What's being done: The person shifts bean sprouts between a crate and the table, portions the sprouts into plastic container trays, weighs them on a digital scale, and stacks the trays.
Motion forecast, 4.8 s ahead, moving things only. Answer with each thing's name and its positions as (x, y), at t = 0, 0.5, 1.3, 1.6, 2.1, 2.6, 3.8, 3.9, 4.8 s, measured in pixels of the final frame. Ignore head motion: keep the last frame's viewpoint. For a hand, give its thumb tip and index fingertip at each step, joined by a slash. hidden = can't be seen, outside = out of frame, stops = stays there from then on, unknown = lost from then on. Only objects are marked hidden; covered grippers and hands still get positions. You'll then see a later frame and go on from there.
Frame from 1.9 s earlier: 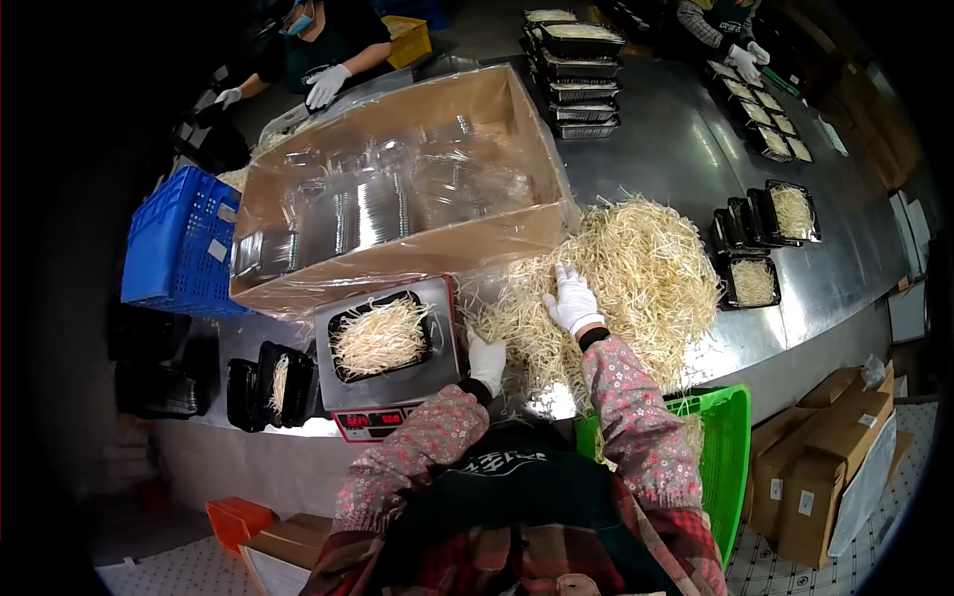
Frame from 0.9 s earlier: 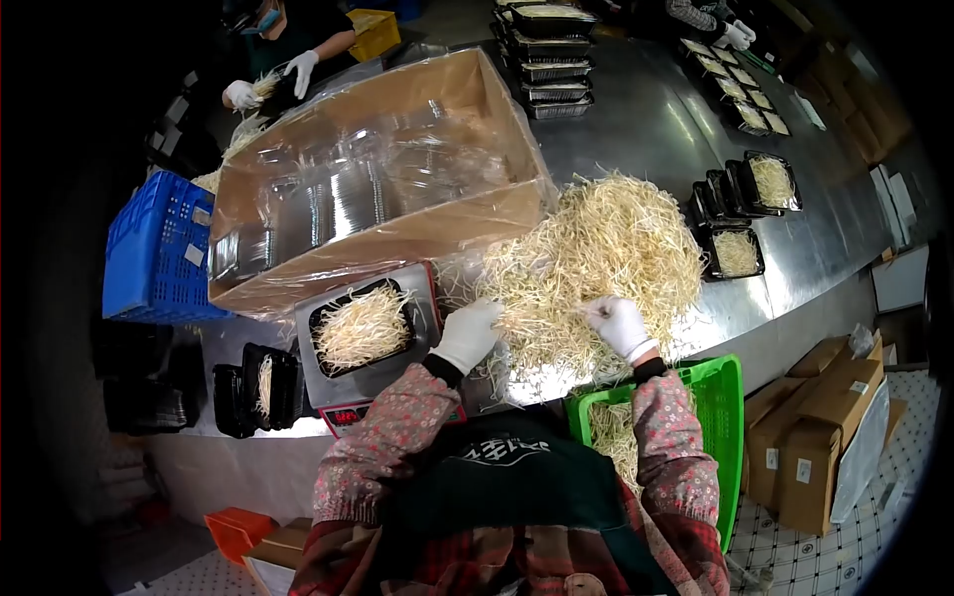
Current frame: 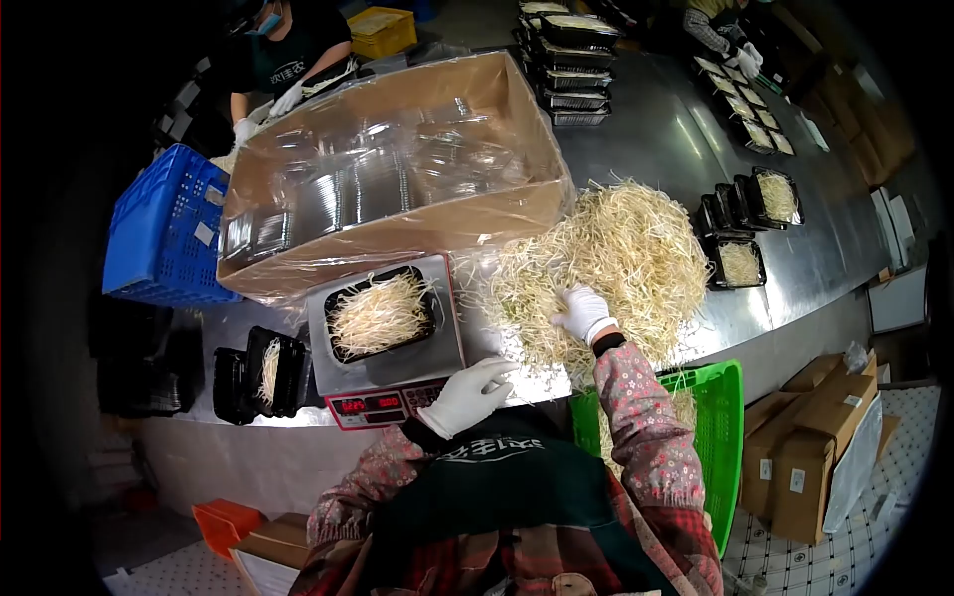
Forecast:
black plastic tray of bean sprouts: (380, 314) (380, 314) (358, 325) (359, 325) (372, 318) (359, 324) (368, 315) (369, 310) (357, 327)
left hand: (508, 386)/(514, 365) (395, 405)/(405, 388) (329, 336)/(321, 311) (274, 321)/(264, 301) (391, 326)/(374, 287) (334, 331)/(311, 307) (380, 317)/(376, 300) (381, 310)/(377, 300) (249, 330)/(266, 309)
right hand: (552, 317)/(562, 286) (531, 291)/(537, 282) (381, 315)/(362, 285) (441, 278)/(438, 226) (423, 301)/(430, 296) (367, 310)/(365, 286) (373, 319)/(376, 283) (370, 315)/(376, 278) (436, 160)/(435, 150)

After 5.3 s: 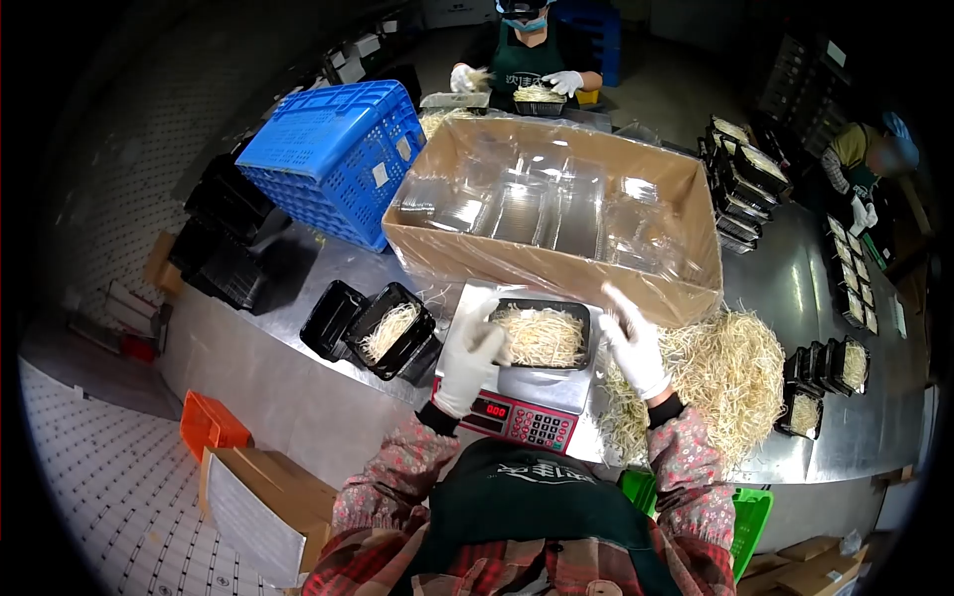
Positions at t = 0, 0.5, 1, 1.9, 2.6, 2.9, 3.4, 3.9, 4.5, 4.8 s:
black plastic tray of bean sprouts: (538, 335) (536, 335) (537, 334) (538, 336) (537, 340) (537, 342) (536, 343) (537, 344) (517, 343) (519, 343)
left hand: (498, 331)/(491, 301) (493, 304)/(490, 295) (496, 311)/(501, 309) (499, 309)/(503, 306) (500, 311)/(503, 306) (502, 314)/(502, 307) (503, 313)/(503, 307) (503, 313)/(503, 307) (559, 420)/(570, 422) (502, 277)/(496, 281)
right hand: (602, 320)/(609, 286) (582, 311)/(587, 301) (579, 310)/(578, 314) (582, 308)/(583, 312) (577, 275)/(584, 301) (565, 292)/(574, 308) (554, 287)/(571, 306) (554, 296)/(569, 308) (590, 302)/(588, 310) (545, 291)/(555, 305)

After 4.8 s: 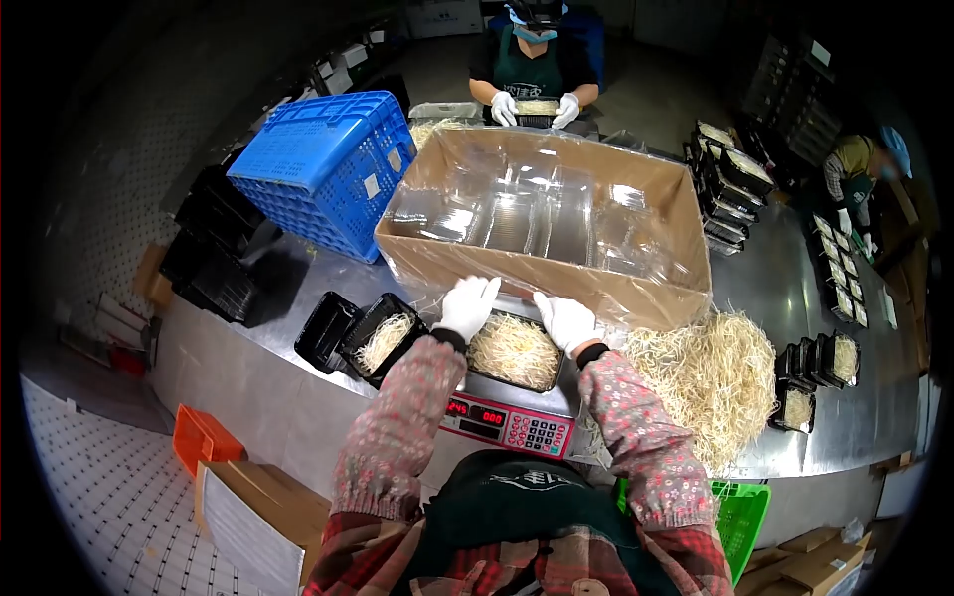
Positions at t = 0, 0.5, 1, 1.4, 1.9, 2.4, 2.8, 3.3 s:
black plastic tray of bean sprouts: (514, 350) (518, 354) (519, 356) (505, 358) (512, 357) (524, 348) (541, 332) (791, 401)
left hand: (495, 285)/(490, 290) (492, 300)/(486, 305) (491, 306)/(486, 313) (469, 322)/(475, 332) (476, 331)/(478, 331) (486, 374)/(475, 379) (518, 368)/(515, 359) (675, 399)/(675, 386)
right hand: (539, 298)/(548, 311) (529, 302)/(539, 316) (523, 303)/(534, 314) (486, 300)/(498, 306) (476, 305)/(492, 316) (476, 351)/(482, 314) (590, 366)/(595, 362) (786, 422)/(785, 430)

